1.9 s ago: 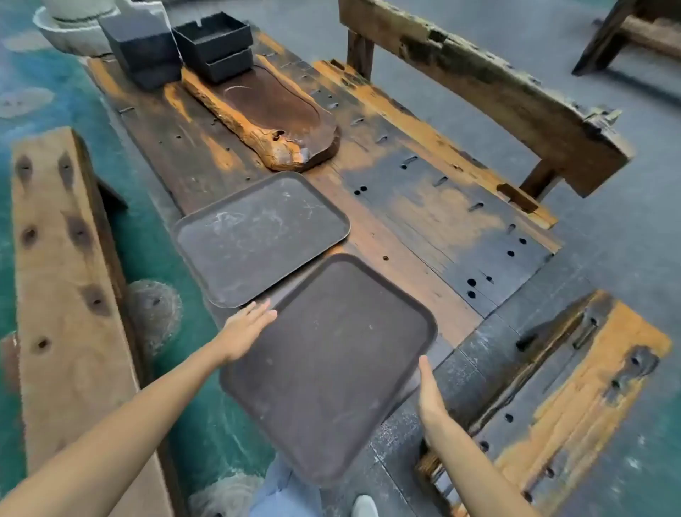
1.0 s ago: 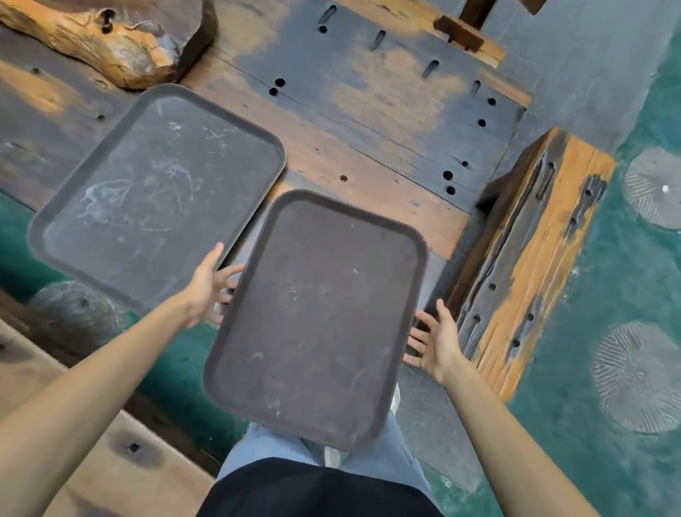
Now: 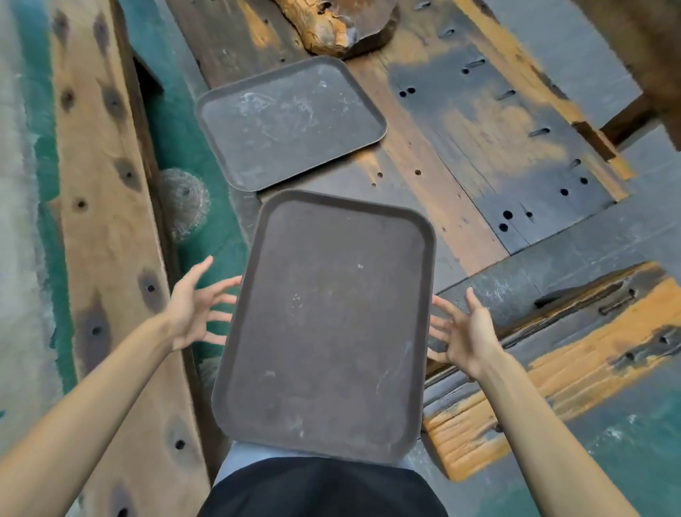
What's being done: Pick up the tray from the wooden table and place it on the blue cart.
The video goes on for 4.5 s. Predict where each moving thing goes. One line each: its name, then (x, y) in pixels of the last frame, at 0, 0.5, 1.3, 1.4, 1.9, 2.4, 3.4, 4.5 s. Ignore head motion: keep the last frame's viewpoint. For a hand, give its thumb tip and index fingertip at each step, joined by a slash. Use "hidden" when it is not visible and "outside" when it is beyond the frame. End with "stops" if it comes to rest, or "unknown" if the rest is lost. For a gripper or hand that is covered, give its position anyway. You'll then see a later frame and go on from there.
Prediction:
dark brown tray: (328, 320) (223, 411) outside outside outside outside outside outside
left hand: (213, 260)/(249, 282) (27, 450)/(99, 431) outside outside outside outside outside outside
right hand: (468, 288)/(425, 298) (342, 312)/(313, 341) outside outside outside outside outside outside

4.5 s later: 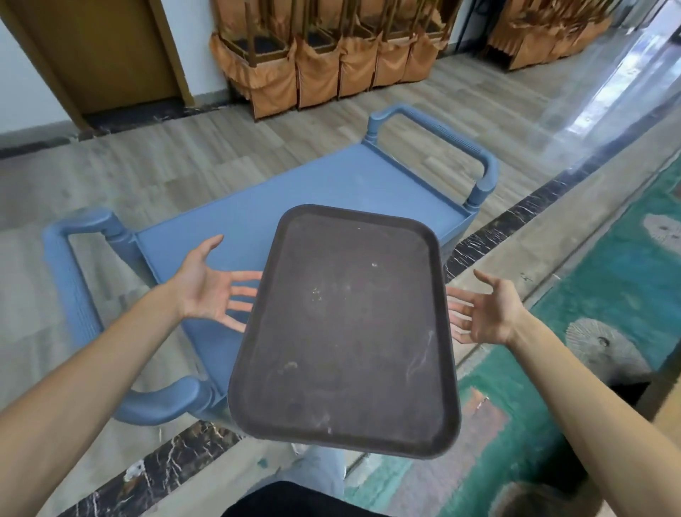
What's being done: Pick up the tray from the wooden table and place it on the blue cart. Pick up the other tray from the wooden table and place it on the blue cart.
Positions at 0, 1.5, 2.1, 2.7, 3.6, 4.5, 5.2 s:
dark brown tray: (349, 323) (236, 284) (240, 275) (240, 275) hidden hidden hidden
left hand: (230, 239)/(265, 284) (102, 277)/(149, 289) (201, 274)/(170, 274) (114, 369)/(38, 389) outside unknown
right hand: (471, 274)/(443, 291) (301, 212)/(292, 231) (272, 217)/(263, 204) (134, 318)/(99, 288) outside unknown

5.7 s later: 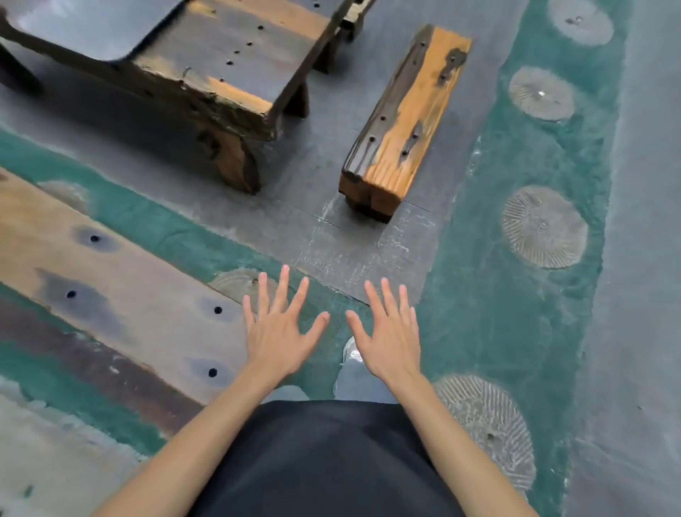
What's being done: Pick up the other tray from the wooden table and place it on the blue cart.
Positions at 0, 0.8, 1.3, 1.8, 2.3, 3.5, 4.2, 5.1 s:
gray tray with white scuff marks: (90, 16) (90, 16) (90, 16) (90, 16) (111, 6) (179, 26) (260, 113) (374, 335)
left hand: (324, 314)/(303, 278) (214, 158)/(188, 156) (133, 74)/(109, 73) outside outside outside (277, 12)/(284, 46) (483, 266)/(455, 287)
right hand: (352, 311)/(372, 281) (236, 135)/(243, 120) (160, 54)/(170, 47) outside/(160, 15) outside/(168, 5) (220, 46)/(225, 62) (264, 179)/(277, 184) (314, 460)/(333, 433)

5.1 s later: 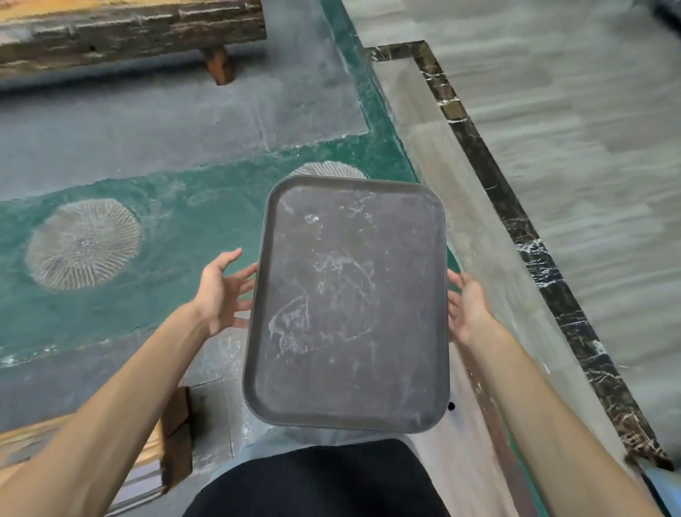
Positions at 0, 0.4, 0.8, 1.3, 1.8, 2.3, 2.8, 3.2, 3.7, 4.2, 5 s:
gray tray with white scuff marks: (350, 301) (425, 216) (530, 204) (639, 224) outside outside outside outside outside outside outside
left hand: (243, 254)/(268, 267) (367, 140)/(370, 166) (508, 107)/(498, 143) (675, 124)/(640, 163) outside outside outside outside outside outside outside
right hand: (462, 274)/(438, 275) (528, 225)/(508, 220) (643, 242)/(618, 234) outside outside outside outside outside unknown

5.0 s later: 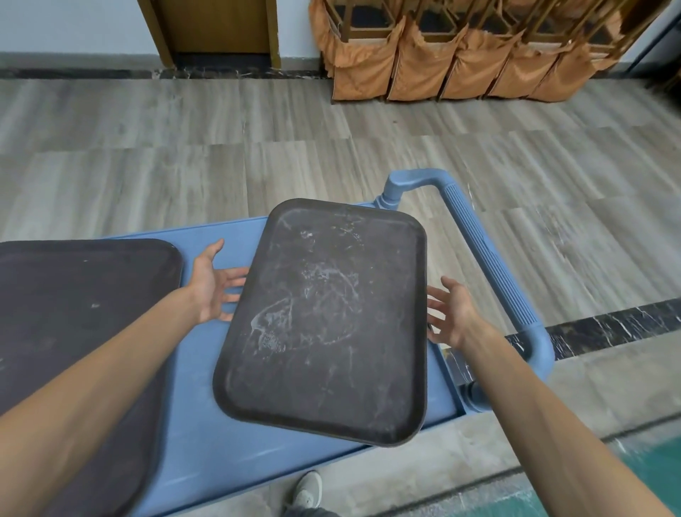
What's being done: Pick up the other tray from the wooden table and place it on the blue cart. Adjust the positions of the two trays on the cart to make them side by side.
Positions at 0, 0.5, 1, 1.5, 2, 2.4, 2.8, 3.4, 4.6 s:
dark brown tray: (55, 352) (55, 352) (55, 352) (55, 352) (66, 382) (82, 378) (71, 374) (72, 384) (70, 376)
left hand: (225, 243)/(257, 274) (193, 249)/(233, 271) outside/(25, 265) outside outside outside outside/(9, 502) outside (223, 297)/(235, 294)
right hand: (440, 283)/(418, 291) (440, 279)/(426, 285) (277, 255)/(271, 260) (165, 304)/(175, 310) (167, 300)/(176, 298) (169, 327)/(181, 317) outside/(77, 464) outside (437, 316)/(437, 307)

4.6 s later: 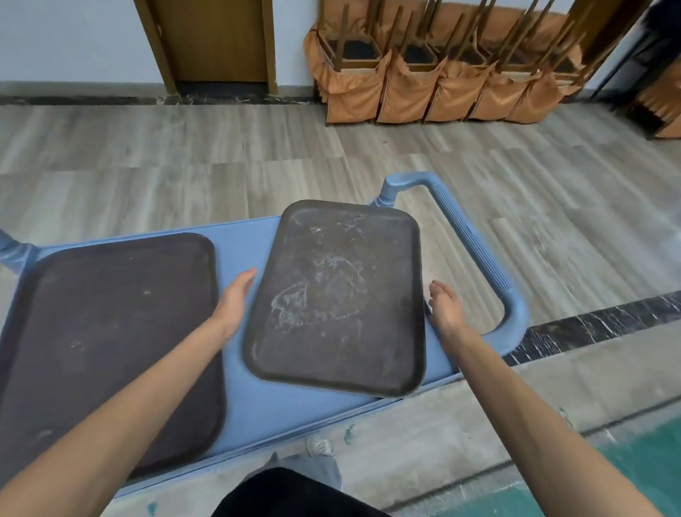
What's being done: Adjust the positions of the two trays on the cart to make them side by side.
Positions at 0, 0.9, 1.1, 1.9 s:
gray tray with white scuff marks: (340, 293) (331, 299) stops
left hand: (253, 273)/(259, 274) (212, 266)/(251, 291) (222, 270)/(252, 289) (328, 423)/(319, 394)
right hand: (432, 288)/(431, 284) (411, 244)/(400, 251) (402, 250)/(390, 253) (347, 416)/(339, 398)

